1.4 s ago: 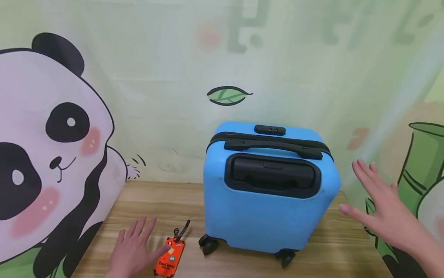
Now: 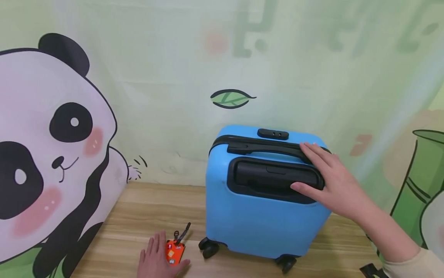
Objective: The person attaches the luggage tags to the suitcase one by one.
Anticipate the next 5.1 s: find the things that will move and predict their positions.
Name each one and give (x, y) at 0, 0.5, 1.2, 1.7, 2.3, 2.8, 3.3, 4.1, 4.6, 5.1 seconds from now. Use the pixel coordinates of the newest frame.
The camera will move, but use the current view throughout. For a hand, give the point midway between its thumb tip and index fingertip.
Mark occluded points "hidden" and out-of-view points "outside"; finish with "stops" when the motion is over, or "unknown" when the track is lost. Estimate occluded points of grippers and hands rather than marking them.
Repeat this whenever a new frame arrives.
orange luggage tag with black strap: (172, 256) (173, 256) (172, 253) (170, 250) (161, 238) (158, 228) (165, 225) (182, 220) (197, 225) (209, 226)
left hand: (178, 237) (177, 242) (175, 240) (173, 236) (166, 224) (168, 213) (171, 206) (187, 200) (204, 199) (214, 198)
right hand: (288, 163) (288, 164) (288, 163) (288, 163) (288, 164) (287, 163) (287, 164) (287, 163) (275, 171) (248, 187)

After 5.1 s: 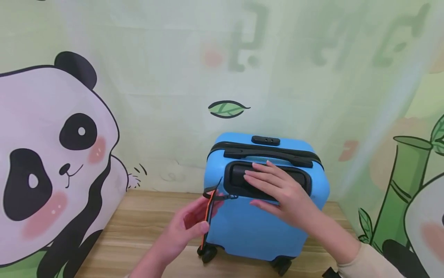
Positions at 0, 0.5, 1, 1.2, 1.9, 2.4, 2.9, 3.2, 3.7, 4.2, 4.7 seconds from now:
orange luggage tag with black strap: (207, 219) (212, 221) (217, 221) (217, 220) (221, 222) (232, 219) (233, 212) (236, 205) (240, 202) stops
left hand: (212, 199) (217, 201) (221, 202) (220, 202) (224, 203) (225, 202) (212, 184) (217, 170) (228, 162) (232, 158) (236, 157)
right hand: (243, 187) (232, 192) (230, 194) (231, 195) (231, 199) (233, 197) (236, 191) (240, 188) (243, 185) (244, 185) (247, 178)

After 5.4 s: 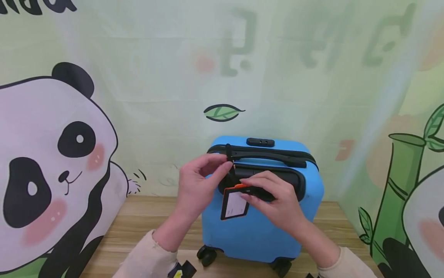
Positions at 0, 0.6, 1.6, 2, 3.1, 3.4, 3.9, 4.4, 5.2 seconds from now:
orange luggage tag with black strap: (235, 203) (240, 203) (263, 205) (265, 205) (263, 194) stops
left hand: (227, 160) (230, 160) (248, 155) (250, 156) (252, 157) (252, 156) stops
right hand: (238, 184) (242, 185) (261, 183) (262, 183) (257, 176) (256, 174) (259, 176) (260, 175) (262, 173)

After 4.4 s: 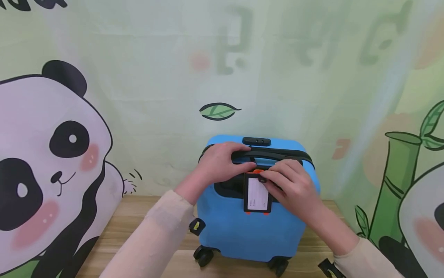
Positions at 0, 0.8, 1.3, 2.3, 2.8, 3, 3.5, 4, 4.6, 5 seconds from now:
orange luggage tag with black strap: (257, 194) (257, 195) (257, 194) (254, 185) (258, 180) stops
left hand: (248, 156) (246, 153) (241, 152) (249, 147) (249, 146) stops
right hand: (256, 175) (258, 173) (257, 172) (257, 161) (260, 154) (259, 153) (257, 150) stops

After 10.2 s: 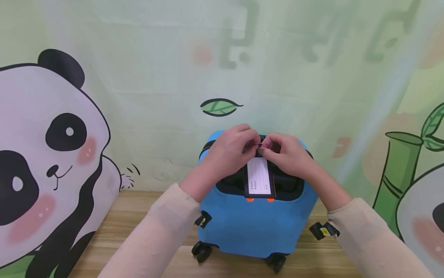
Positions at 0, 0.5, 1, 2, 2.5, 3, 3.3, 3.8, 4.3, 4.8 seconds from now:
left hand: (252, 147) (251, 145) (249, 141) (249, 136) (249, 133) (251, 142) (252, 147) (252, 145) (253, 150) (253, 151)

